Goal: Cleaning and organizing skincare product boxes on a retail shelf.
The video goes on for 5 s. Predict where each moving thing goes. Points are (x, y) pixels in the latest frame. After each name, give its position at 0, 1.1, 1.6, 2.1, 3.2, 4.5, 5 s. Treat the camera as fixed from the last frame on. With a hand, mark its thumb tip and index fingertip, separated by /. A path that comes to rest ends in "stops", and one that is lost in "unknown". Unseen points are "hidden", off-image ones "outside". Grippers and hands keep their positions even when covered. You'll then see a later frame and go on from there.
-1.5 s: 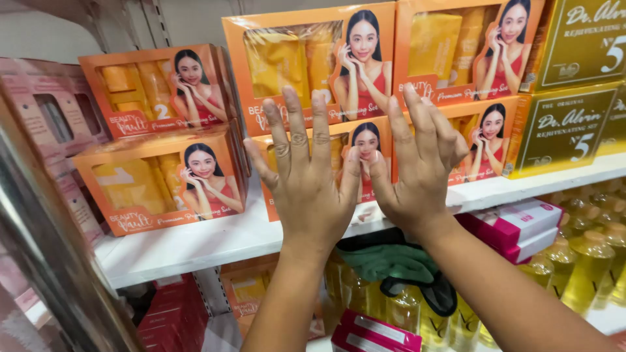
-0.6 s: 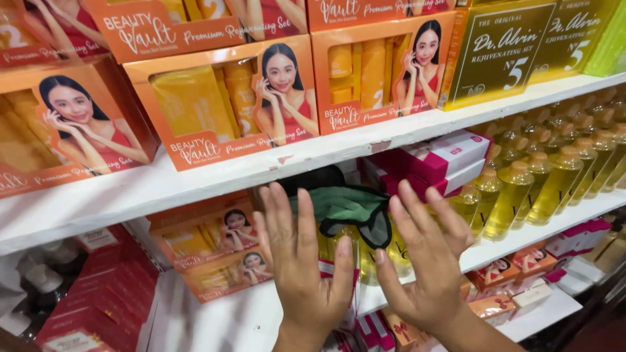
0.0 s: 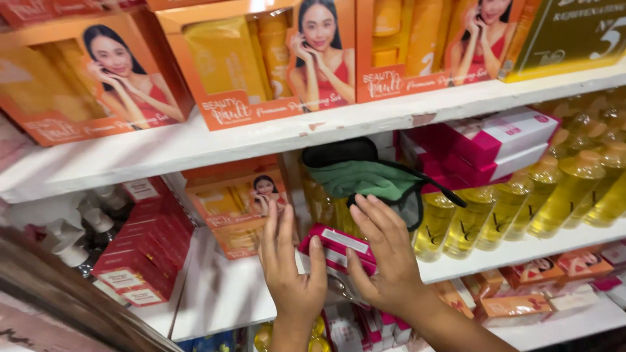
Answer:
orange Beauty Vault skincare box: (231, 169) (237, 177) (241, 175) (244, 179) (251, 165) (265, 197) (279, 210)
left hand: (313, 239)/(287, 207) (245, 180)/(213, 159) (252, 179)/(217, 162) (237, 184)/(184, 176) (230, 160)/(191, 155) (209, 209)/(225, 198) (218, 222)/(228, 205)
right hand: (351, 250)/(356, 209) (265, 188)/(278, 146) (258, 176)/(262, 149) (267, 197)/(280, 160) (263, 172)/(266, 145) (312, 174)/(319, 156) (329, 188)/(352, 141)

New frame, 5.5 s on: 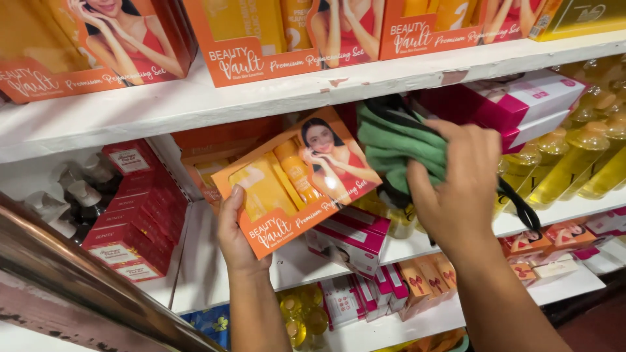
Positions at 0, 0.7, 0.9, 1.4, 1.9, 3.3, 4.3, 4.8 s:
green cleaning cloth with black trim: (403, 145) (529, 242) (583, 268) outside outside outside outside outside
orange Beauty Vault skincare box: (296, 181) (448, 235) (519, 241) (603, 241) outside (534, 192) (515, 223) (446, 216)
left hand: (235, 190)/(248, 172) (397, 231)/(392, 207) (458, 238)/(447, 208) (544, 236)/(520, 207) (573, 257)/(554, 203) (472, 241)/(437, 183) (428, 209)/(449, 195) (375, 204)/(386, 190)
right hand: (415, 161)/(425, 126) (493, 261)/(502, 225) (509, 293)/(538, 262) (612, 271)/outside outside outside (534, 218)/(524, 182) (602, 196)/(600, 130)

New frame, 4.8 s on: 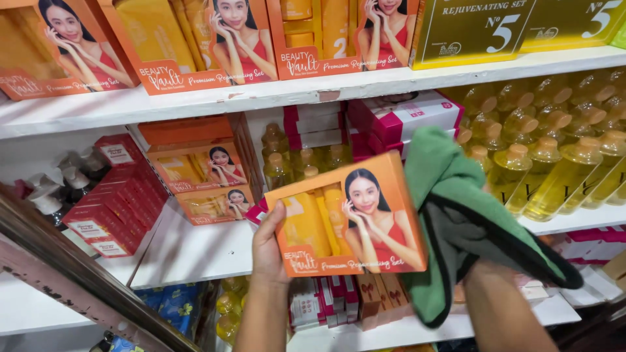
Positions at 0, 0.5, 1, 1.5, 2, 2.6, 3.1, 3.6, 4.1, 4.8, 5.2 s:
green cleaning cloth with black trim: (465, 220) (418, 220) (372, 249) (444, 216) (451, 227) (396, 217) (306, 140) (288, 135) (258, 125) stops
orange Beauty Vault skincare box: (344, 220) (335, 199) (341, 180) (397, 181) (357, 186) (294, 196) (238, 180) (245, 173) (250, 170) (288, 144) (269, 63)
left hand: (278, 204)/(295, 195) (265, 211)/(287, 191) (280, 207)/(323, 183) (322, 223)/(323, 185) (319, 222)/(333, 203) (273, 203)/(269, 188) (220, 178)/(199, 170) (237, 177)/(219, 146) (243, 172)/(234, 135) (198, 139)/(170, 120) (168, 86)/(156, 55)
right hand: (436, 202)/(443, 147) (415, 235)/(473, 190) (372, 255)/(414, 217) (431, 214)/(485, 160) (455, 221)/(459, 191) (400, 227)/(439, 189) (314, 149)/(310, 112) (291, 154)/(288, 118) (267, 156)/(271, 122) (353, 135)/(356, 110) (348, 41)/(360, 9)

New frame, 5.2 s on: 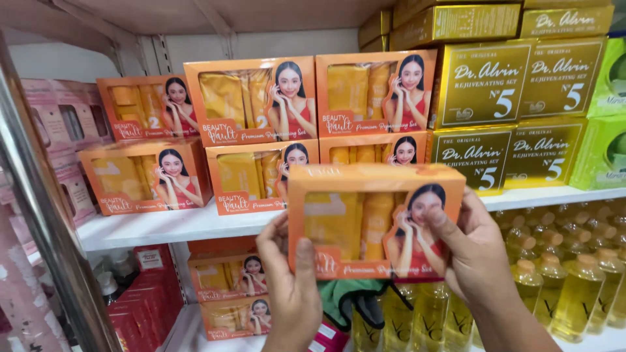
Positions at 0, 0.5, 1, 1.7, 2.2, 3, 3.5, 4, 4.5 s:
orange Beauty Vault skincare box: (374, 223) (295, 49) (281, 33) (312, 4) outside (229, 22) (240, 16) (304, 14) (326, 29)
left hand: (304, 242)/(287, 214) (212, 63)/(205, 52) (216, 29)/(203, 33) (249, 60)/outside (244, 53)/outside (174, 22)/outside (197, 19)/outside (262, 15)/outside (289, 29)/(258, 10)
right hand: (434, 209)/(433, 184) (358, 49)/(361, 15) (345, 5)/(346, 2) (365, 48)/outside (384, 27)/outside (287, 47)/outside (294, 34)/outside (358, 30)/outside (372, 43)/(393, 3)

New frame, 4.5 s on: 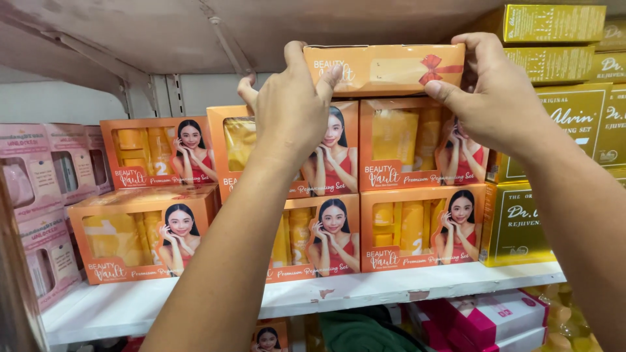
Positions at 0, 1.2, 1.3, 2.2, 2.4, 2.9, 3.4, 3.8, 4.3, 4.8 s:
orange Beauty Vault skincare box: (383, 70) (400, 76) (406, 76) (404, 75) (410, 74) (424, 81) hidden hidden hidden hidden
left hand: (335, 68)/(299, 47) (360, 78)/(326, 60) (362, 77)/(334, 41) (398, 113)/(360, 91) (399, 116)/(360, 76) (382, 195)/(337, 134) outside outside outside outside
right hand: (431, 86)/(455, 44) (415, 128)/(437, 86) (423, 123)/(444, 80) (413, 112)/(428, 83) (418, 119)/(443, 73) (424, 230)/(461, 166) outside outside outside outside/(270, 339)

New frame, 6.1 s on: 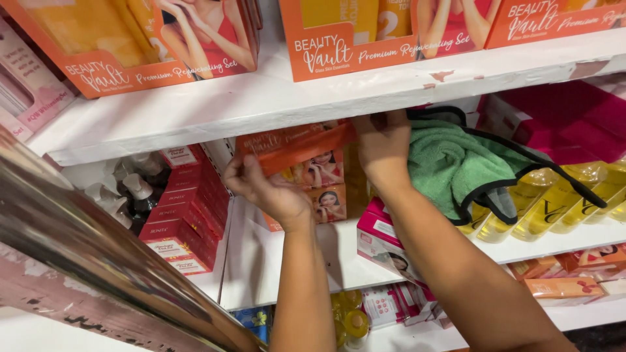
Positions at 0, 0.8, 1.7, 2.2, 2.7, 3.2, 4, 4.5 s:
green cleaning cloth with black trim: (460, 161) (460, 161) (460, 161) (460, 161) (460, 161) (460, 161) (460, 161) (428, 164)
orange Beauty Vault skincare box: (298, 144) (346, 172) (369, 172) (379, 173) (394, 160) (398, 156) (377, 154) (349, 161)
orange Beauty Vault skincare box: (298, 172) (298, 172) (276, 151) (283, 160) (287, 170) (281, 197) (282, 213) (282, 213)
left hand: (248, 160)/(241, 158) (253, 158)/(271, 138) (270, 157)/(304, 152) (283, 167)/(272, 172) (323, 151)/(306, 132) (306, 187)/(302, 165) (290, 159)/(323, 143) (267, 159)/(302, 139)
right hand: (354, 109)/(362, 90) (414, 139)/(421, 126) (442, 135)/(449, 128) (450, 133)/(458, 127) (476, 122)/(486, 119) (483, 116)/(491, 113) (463, 124)/(468, 118) (436, 141)/(434, 104)

